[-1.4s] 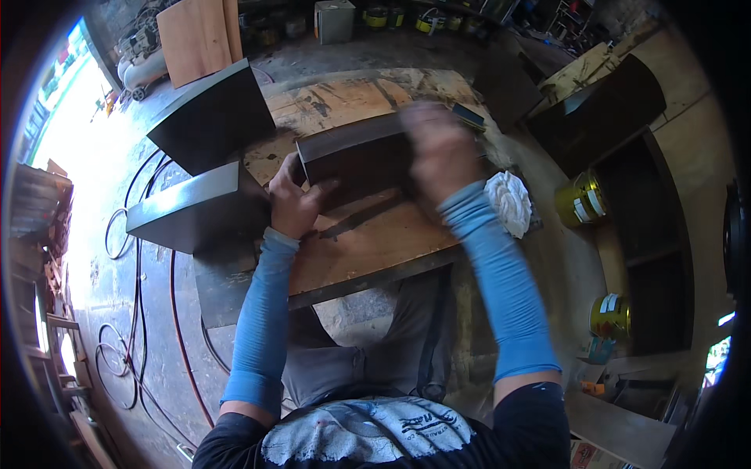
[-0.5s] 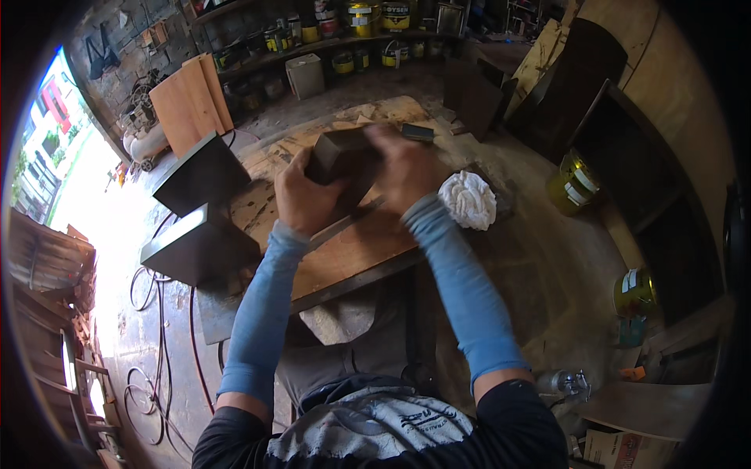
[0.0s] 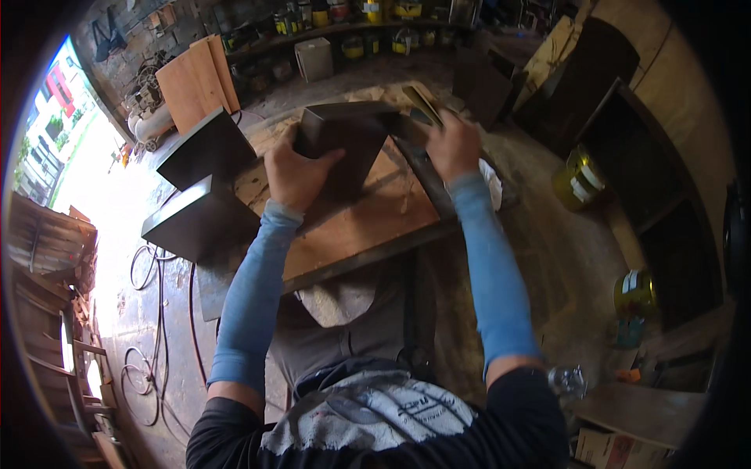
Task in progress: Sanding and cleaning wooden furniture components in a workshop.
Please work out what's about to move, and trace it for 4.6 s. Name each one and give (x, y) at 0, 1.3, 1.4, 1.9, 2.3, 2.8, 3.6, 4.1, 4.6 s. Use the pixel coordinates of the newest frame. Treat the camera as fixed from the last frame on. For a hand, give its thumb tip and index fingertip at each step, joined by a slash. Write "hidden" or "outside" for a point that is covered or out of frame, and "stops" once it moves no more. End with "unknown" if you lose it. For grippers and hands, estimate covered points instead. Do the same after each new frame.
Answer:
dark curved wooden panel: (343, 152) (330, 156) (330, 153) (333, 146) (328, 148) (323, 164) (367, 159) (394, 187) (350, 173)
folded sandpaper pad: (422, 106) hidden hidden hidden hidden (342, 102) (482, 201) (437, 185) hidden
left hand: (335, 145)/(309, 120) (316, 123)/(312, 108) (311, 121)/(305, 108) (312, 124)/(307, 127) (314, 123)/(312, 125) (316, 124)/(313, 121) (349, 150)/(354, 117) (395, 180)/(398, 151) (363, 128)/(339, 113)
right hand: (429, 139)/(418, 117) (338, 139)/(344, 140) (326, 200)/(339, 175) (322, 175)/(337, 144) (320, 153)/(332, 128) (331, 117)/(343, 102) (478, 211)/(489, 191) (433, 186)/(449, 158) (370, 217)/(379, 193)

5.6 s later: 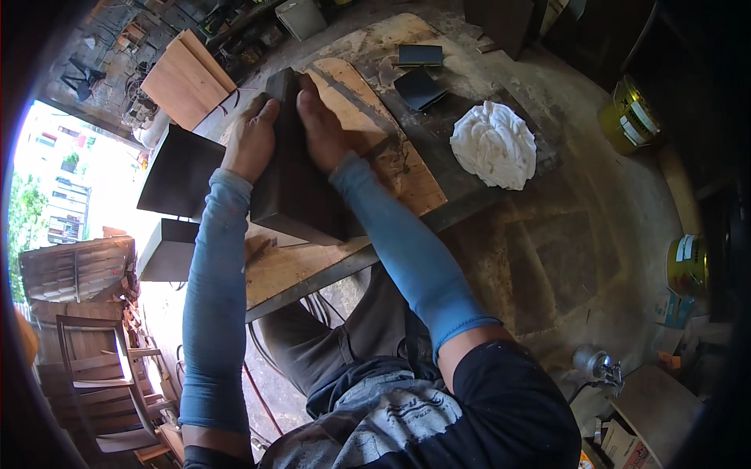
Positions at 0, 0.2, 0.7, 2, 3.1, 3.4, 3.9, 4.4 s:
dark curved wooden panel: (293, 164) (285, 157) (278, 157) (282, 116) stops
dark curved wooden panel: (168, 250) (168, 250) (168, 250) (200, 227) (188, 238) (191, 244) (185, 239) (183, 241)
folded sandpaper pad: hidden hidden (349, 261) (162, 290) (161, 177) (168, 133) (210, 159) (240, 178)
left hand: (268, 108)/(267, 101) (268, 110)/(268, 102) (287, 88)/(272, 80) (204, 291)/(185, 273) (186, 249)/(162, 208) (190, 258)/(167, 215) (185, 248)/(162, 205) (186, 243)/(166, 203)
right hand: (290, 126)/(296, 100) (299, 220)/(292, 162) (376, 277)/(364, 242) (179, 290)/(162, 284) (258, 176)/(244, 160) (185, 143)/(159, 125) (215, 269)/(232, 239) (225, 206)/(246, 181)

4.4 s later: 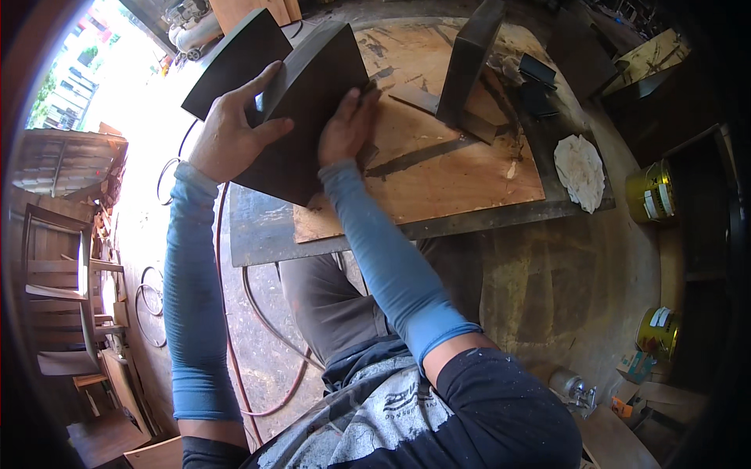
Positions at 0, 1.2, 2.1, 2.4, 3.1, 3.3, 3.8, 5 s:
dark curved wooden panel: (469, 61) (469, 61) (469, 61) (481, 43) (471, 24) stops
dark curved wooden panel: (303, 115) (317, 101) (310, 127) (310, 127) (310, 127) (301, 164) (415, 91) (415, 79)
dark curved wooden panel: (237, 61) (237, 61) (233, 72) (219, 102) (207, 174) (206, 179) (279, 181) (321, 199)
folded sandpaper pad: (368, 89) hidden (483, 166) hidden hidden hidden hidden (539, 103)
left hand: (285, 125)/(278, 67) (263, 89)/(271, 71) (215, 88)/(207, 67) (203, 96)/(195, 86) (187, 167)/(174, 138) (188, 165)/(171, 140) (266, 124)/(234, 104) (360, 50)/outside
right hand: (340, 109)/(364, 96) (234, 169)/(275, 111) (464, 198)/(477, 163) (433, 83)/(488, 67) (328, 74)/(382, 79) (255, 102)/(309, 72) (380, 44)/(394, 13) (515, 146)/(545, 107)

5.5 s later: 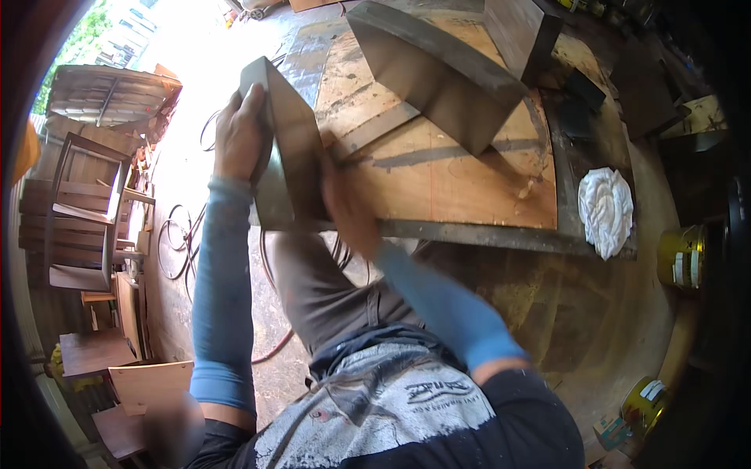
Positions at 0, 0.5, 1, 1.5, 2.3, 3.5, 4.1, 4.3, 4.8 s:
dark curved wooden panel: (437, 77) (437, 77) (437, 77) (437, 77) (437, 77) (437, 77) (416, 63) (424, 31) (450, 32)
dark curved wooden panel: (285, 143) (291, 141) (284, 152) (273, 146) (264, 131) (277, 143) (320, 172) (407, 153) (439, 151)
folded sandpaper pad: hidden hidden hidden hidden (260, 185) (556, 161) (512, 88) (530, 34) (539, 172)
left hand: (258, 88)/(264, 94) (251, 112)/(255, 94) (249, 100)/(253, 96) (247, 101)/(250, 99) (326, 187)/(279, 167) (221, 81)/(239, 31) (262, 144)/(289, 116) (354, 154)/(380, 102) (395, 154)/(405, 91)
right hand: (317, 192)/(327, 154) (310, 196)/(321, 150) (259, 116)/(268, 92) (282, 242)/(282, 179) (295, 172)/(259, 176) (559, 192)/(570, 138) (464, 100)/(482, 81) (501, 35)/(534, 26) (533, 189)/(557, 162)

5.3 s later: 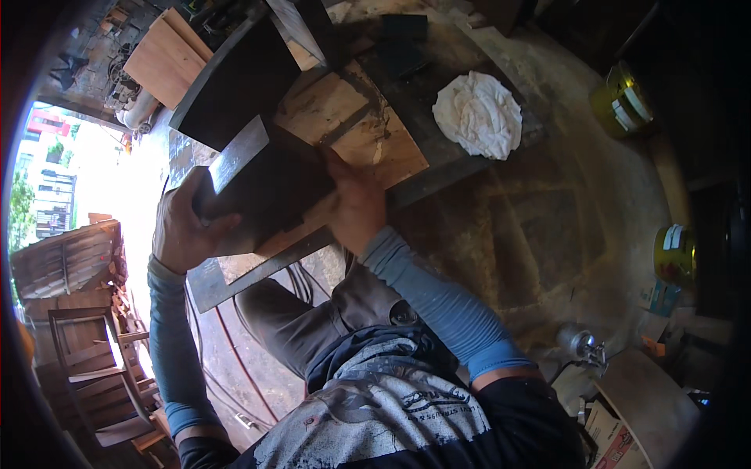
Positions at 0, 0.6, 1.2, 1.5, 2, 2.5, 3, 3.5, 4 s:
dark curved wooden panel: (237, 80) (237, 80) (195, 127) (180, 184) (160, 177) stops
dark curved wooden panel: (261, 185) (256, 188) (233, 209) (247, 204) (247, 204) (247, 204) (242, 204) (239, 205) (244, 210)
folded sandpaper pad: (360, 113) (384, 65) (299, 201) (313, 159) (190, 117) (302, 85) (281, 152) (268, 215) (261, 266)
left hand: (234, 217)/(205, 170) (223, 184)/(221, 139) (190, 142)/(178, 108) (178, 199)/(157, 172) (169, 106)/(167, 80) (211, 154)/(173, 140) (217, 183)/(203, 151) (215, 205)/(204, 165) (193, 201)/(189, 180)
right hand: (326, 186)/(319, 142) (417, 83)/(423, 8) (312, 163)/(284, 87) (312, 128)/(269, 116) (219, 116)/(202, 61) (310, 98)/(310, 58) (269, 244)/(283, 198) (252, 174)/(271, 151) (281, 339)/(265, 274)

